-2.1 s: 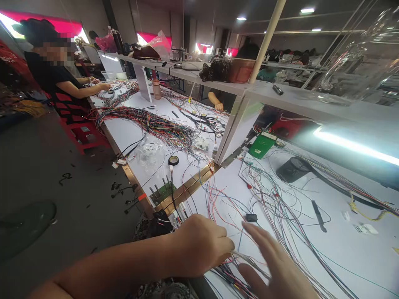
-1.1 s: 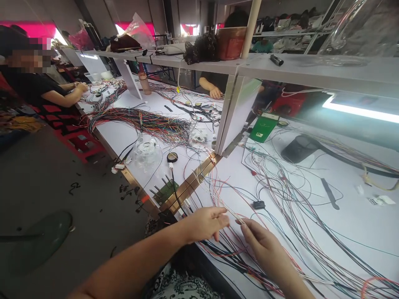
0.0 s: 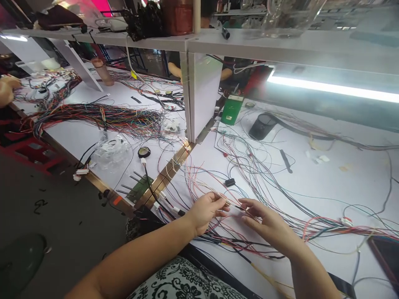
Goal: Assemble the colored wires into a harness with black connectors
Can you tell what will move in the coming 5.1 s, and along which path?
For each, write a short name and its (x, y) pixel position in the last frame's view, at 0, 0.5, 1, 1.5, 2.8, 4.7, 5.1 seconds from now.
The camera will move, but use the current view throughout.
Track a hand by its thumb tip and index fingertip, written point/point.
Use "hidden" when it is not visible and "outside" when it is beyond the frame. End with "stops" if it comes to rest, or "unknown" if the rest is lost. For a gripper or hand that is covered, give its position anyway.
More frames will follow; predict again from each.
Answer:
multicolored wire harness: (234, 237) (245, 239) (250, 239) (254, 241) (245, 240) (226, 228) (208, 238)
left hand: (228, 200)/(227, 202) (229, 194)/(227, 195) (230, 190)/(226, 190) (243, 199)/(240, 191) (220, 174)/(214, 166) (179, 169)/(185, 166) (144, 178)/(147, 171)
right hand: (245, 215)/(240, 203) (279, 223)/(266, 212) (290, 221)/(279, 212) (287, 216)/(283, 215) (279, 209)/(276, 203) (225, 159)/(229, 145) (179, 198)/(175, 185)

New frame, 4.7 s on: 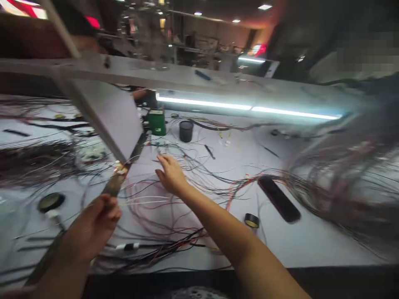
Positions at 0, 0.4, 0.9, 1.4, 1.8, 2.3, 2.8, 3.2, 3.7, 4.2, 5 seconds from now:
multicolored wire harness: (171, 237) (149, 261) (131, 279) (123, 280) (130, 268) (137, 261) (135, 264) (147, 258) (140, 264) (142, 260) (145, 259)
small white plastic connector: hidden hidden hidden (63, 277) (73, 279) (85, 273) (82, 275) (79, 270) (82, 274) (84, 273) (79, 282)
left hand: (104, 205)/(107, 199) (41, 245)/(45, 234) (48, 280)/(65, 261) (61, 287)/(77, 269) (64, 279)/(81, 266) (73, 277)/(89, 264) (71, 280)/(90, 265) (77, 283)/(84, 254) (78, 277)/(87, 261) (75, 279)/(85, 266) (70, 291)/(80, 278)
right hand: (156, 173)/(157, 159) (106, 240)/(101, 227) (23, 263)/(27, 269) (66, 259)/(80, 256) (84, 272)/(92, 273) (93, 268)/(98, 273) (91, 272)/(94, 278) (123, 250)/(103, 242) (89, 269)/(90, 273) (97, 264)/(103, 270) (86, 277)/(91, 284)

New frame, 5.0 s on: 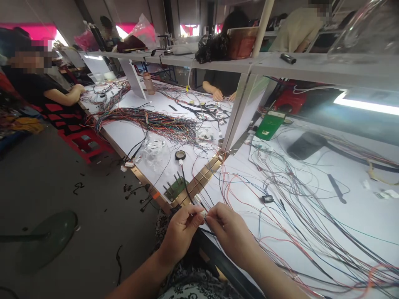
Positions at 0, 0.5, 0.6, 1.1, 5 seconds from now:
multicolored wire harness: (259, 245) (275, 254) (275, 258) (257, 240) (268, 245)
small white plastic connector: (204, 215) (201, 210) (200, 209) (194, 201) (199, 209)
left hand: (201, 216)/(202, 212) (203, 214)/(201, 209) (204, 213)/(201, 207) (196, 203)/(194, 203) (212, 217)/(214, 221)
right hand: (210, 216)/(212, 223) (210, 219)/(202, 221) (209, 223)/(200, 215) (250, 237)/(241, 242) unknown

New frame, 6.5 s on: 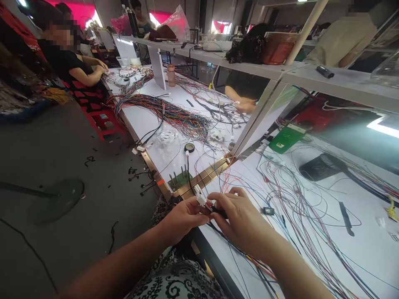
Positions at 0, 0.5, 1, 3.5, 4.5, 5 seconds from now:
multicolored wire harness: (249, 253) (249, 254) (243, 246) (241, 225) (253, 237) (263, 244)
small white plastic connector: (201, 199) (202, 202) (199, 201) (205, 198) (203, 185) (219, 182)
black electrical tape roll: (219, 211) (217, 205) (214, 199) (239, 211) (240, 222) (242, 215)
left hand: (210, 218)/(211, 207) (213, 220)/(214, 210) (208, 209)/(208, 205) (212, 200)/(217, 202) (218, 189)/(223, 198) (234, 194)/(239, 199)
right hand: (218, 212)/(210, 204) (221, 218)/(211, 213) (218, 203)/(217, 191) (236, 208)/(232, 205) (243, 217)/(236, 215) (253, 227)/(248, 208)

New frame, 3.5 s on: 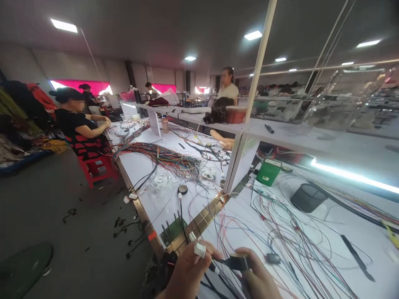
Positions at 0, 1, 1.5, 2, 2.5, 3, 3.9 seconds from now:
multicolored wire harness: (243, 282) (258, 298) outside outside outside outside outside
small white plastic connector: (199, 249) (198, 232) (211, 227) (199, 229) (206, 222) (200, 232) (198, 231)
black electrical tape roll: (240, 263) (242, 278) (243, 268) (262, 272) (248, 273) (248, 283) (254, 286)
left hand: (207, 250)/(213, 253) (213, 236)/(221, 247) (227, 241)/(234, 247) (212, 231)/(221, 239) (242, 269)/(250, 268) (237, 253)/(240, 254) (236, 260)/(235, 258)
right hand: (236, 260)/(232, 256) (244, 270)/(236, 269) (257, 285)/(248, 257) (259, 271)/(253, 263) (251, 283)/(244, 265) (259, 288)/(245, 270) (259, 293)/(245, 275)

